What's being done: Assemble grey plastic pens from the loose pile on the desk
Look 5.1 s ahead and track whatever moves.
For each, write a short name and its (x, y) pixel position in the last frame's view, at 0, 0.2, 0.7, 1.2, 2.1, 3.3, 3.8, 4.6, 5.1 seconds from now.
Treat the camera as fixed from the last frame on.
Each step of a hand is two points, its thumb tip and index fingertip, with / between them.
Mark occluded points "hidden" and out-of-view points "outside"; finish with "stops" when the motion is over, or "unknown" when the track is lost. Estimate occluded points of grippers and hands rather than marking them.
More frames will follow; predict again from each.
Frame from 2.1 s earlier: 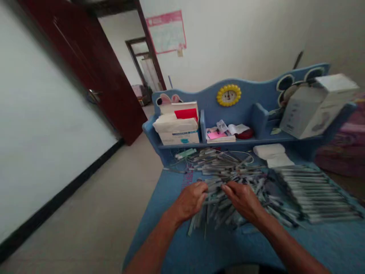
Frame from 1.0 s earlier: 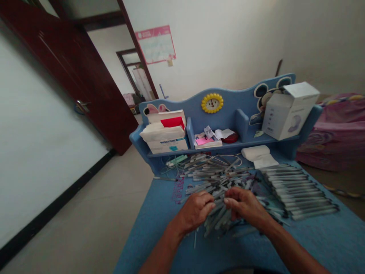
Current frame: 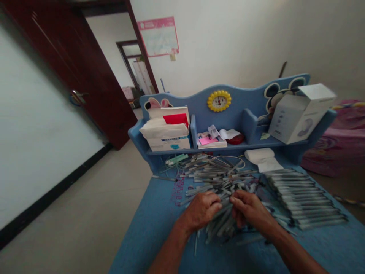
grey plastic pen: (224, 199) (221, 198) (207, 195) (195, 191) (159, 188) hidden hidden hidden hidden
grey plastic pen: hidden hidden hidden hidden hidden hidden hidden (191, 191) (231, 199)
left hand: (220, 205)/(222, 210) (219, 205)/(221, 208) (208, 194)/(211, 194) (196, 182)/(196, 180) (157, 173)/(161, 179) (156, 216)/(152, 208) (171, 196)/(175, 187) (187, 201)/(191, 203) (227, 206)/(229, 208)
right hand: (228, 198)/(232, 207) (227, 196)/(232, 209) (227, 197)/(228, 195) (198, 213)/(203, 225) (185, 266)/outside (224, 197)/(227, 198) (226, 193)/(228, 191) (220, 196)/(222, 203) (239, 197)/(246, 213)

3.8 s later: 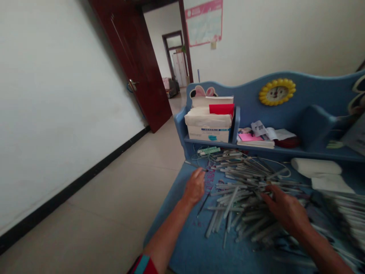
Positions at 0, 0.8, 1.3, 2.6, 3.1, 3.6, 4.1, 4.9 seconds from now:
grey plastic pen: hidden (227, 181) (276, 202) (263, 197) (262, 197) (261, 194) (260, 197) (236, 180)
left hand: (203, 180)/(207, 173) (222, 189)/(226, 192) (272, 208)/(271, 210) (258, 200)/(258, 206) (258, 201)/(257, 207) (256, 197)/(254, 204) (254, 198)/(254, 205) (236, 173)/(235, 171)
right hand: (264, 194)/(265, 193) (263, 196)/(261, 202) (289, 203)/(296, 223) (270, 198)/(270, 204) (272, 203)/(271, 202) (270, 198)/(266, 194) (273, 194)/(277, 207) (239, 201)/(241, 209)

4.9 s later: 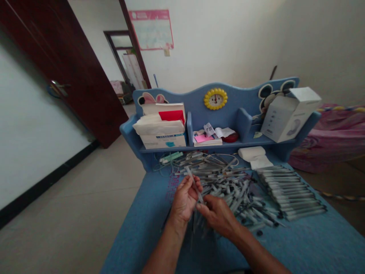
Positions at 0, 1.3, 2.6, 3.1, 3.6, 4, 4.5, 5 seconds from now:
grey plastic pen: hidden hidden (213, 197) (228, 216) (226, 214) (223, 218) (220, 213) (219, 212)
left hand: (194, 179)/(193, 177) (204, 187)/(205, 186) (210, 207)/(211, 210) (226, 220)/(225, 228) (222, 220)/(218, 226) (218, 221)/(211, 233) (215, 219)/(210, 231) (214, 218)/(209, 230)
right hand: (199, 205)/(202, 212) (222, 192)/(223, 188) (233, 195)/(239, 211) (237, 212)/(246, 230) (234, 210)/(242, 226) (233, 220)/(235, 218) (229, 215)/(228, 215) (226, 207)/(231, 220)

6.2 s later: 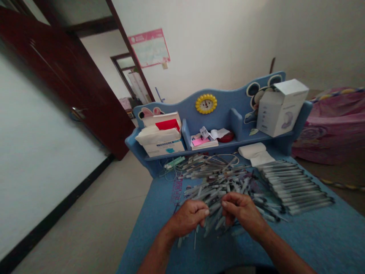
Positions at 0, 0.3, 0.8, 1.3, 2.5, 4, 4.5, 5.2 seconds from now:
grey plastic pen: (212, 208) (191, 202) (191, 188) (200, 186) hidden hidden hidden hidden
left hand: (210, 213)/(206, 224) (191, 207)/(189, 215) (192, 181)/(192, 181) (198, 176)/(202, 178) (212, 196)/(211, 193) (219, 223)/(218, 229) (216, 224)/(216, 234) (215, 217)/(213, 229)
right hand: (221, 203)/(223, 208) (236, 187)/(238, 192) (237, 183)/(236, 181) (205, 201)/(208, 218) (231, 192)/(231, 188) (228, 212)/(237, 228) (227, 213)/(235, 230) (226, 207)/(233, 222)

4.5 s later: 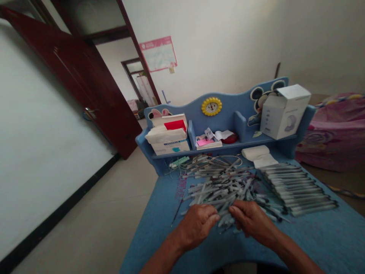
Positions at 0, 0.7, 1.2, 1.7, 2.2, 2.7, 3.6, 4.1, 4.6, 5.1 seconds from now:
grey plastic pen: (222, 212) (221, 207) (220, 208) (217, 205) (218, 205) (190, 196) (205, 187) (171, 186) hidden hidden
left hand: (219, 217)/(218, 226) (218, 211)/(216, 222) (216, 212)/(214, 223) (212, 208)/(210, 220) (214, 210)/(212, 221) (190, 198)/(188, 206) (204, 180)/(206, 181) (170, 175)/(176, 183) (217, 192)/(217, 193) (221, 175)/(221, 178)
right hand: (230, 208)/(237, 224) (228, 203)/(235, 216) (226, 205)/(227, 209) (230, 206)/(232, 203) (224, 204)/(226, 208) (239, 185)/(240, 189) (209, 205)/(214, 219) (199, 228)/(207, 245) (227, 194)/(227, 193) (230, 192)/(228, 193)

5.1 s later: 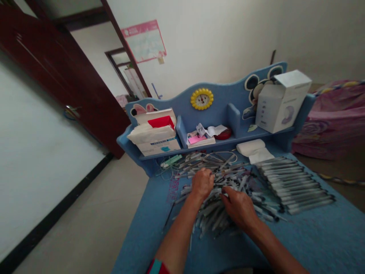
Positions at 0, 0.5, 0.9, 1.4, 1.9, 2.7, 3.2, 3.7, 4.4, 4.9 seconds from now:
grey plastic pen: hidden hidden (227, 194) (217, 247) (207, 228) (193, 200) (191, 202) (190, 202) (190, 205) (190, 207)
left hand: (214, 176)/(215, 179) (229, 160)/(226, 158) (219, 201)/(220, 202) (211, 259)/outside unknown
right hand: (224, 194)/(222, 195) (229, 198)/(226, 201) (238, 193)/(236, 182) (223, 262)/(228, 261) (254, 225)/(261, 233) (201, 221)/(206, 242) (202, 222)/(207, 236) (203, 216)/(203, 228) (204, 219)/(204, 225) (201, 224)/(207, 222)

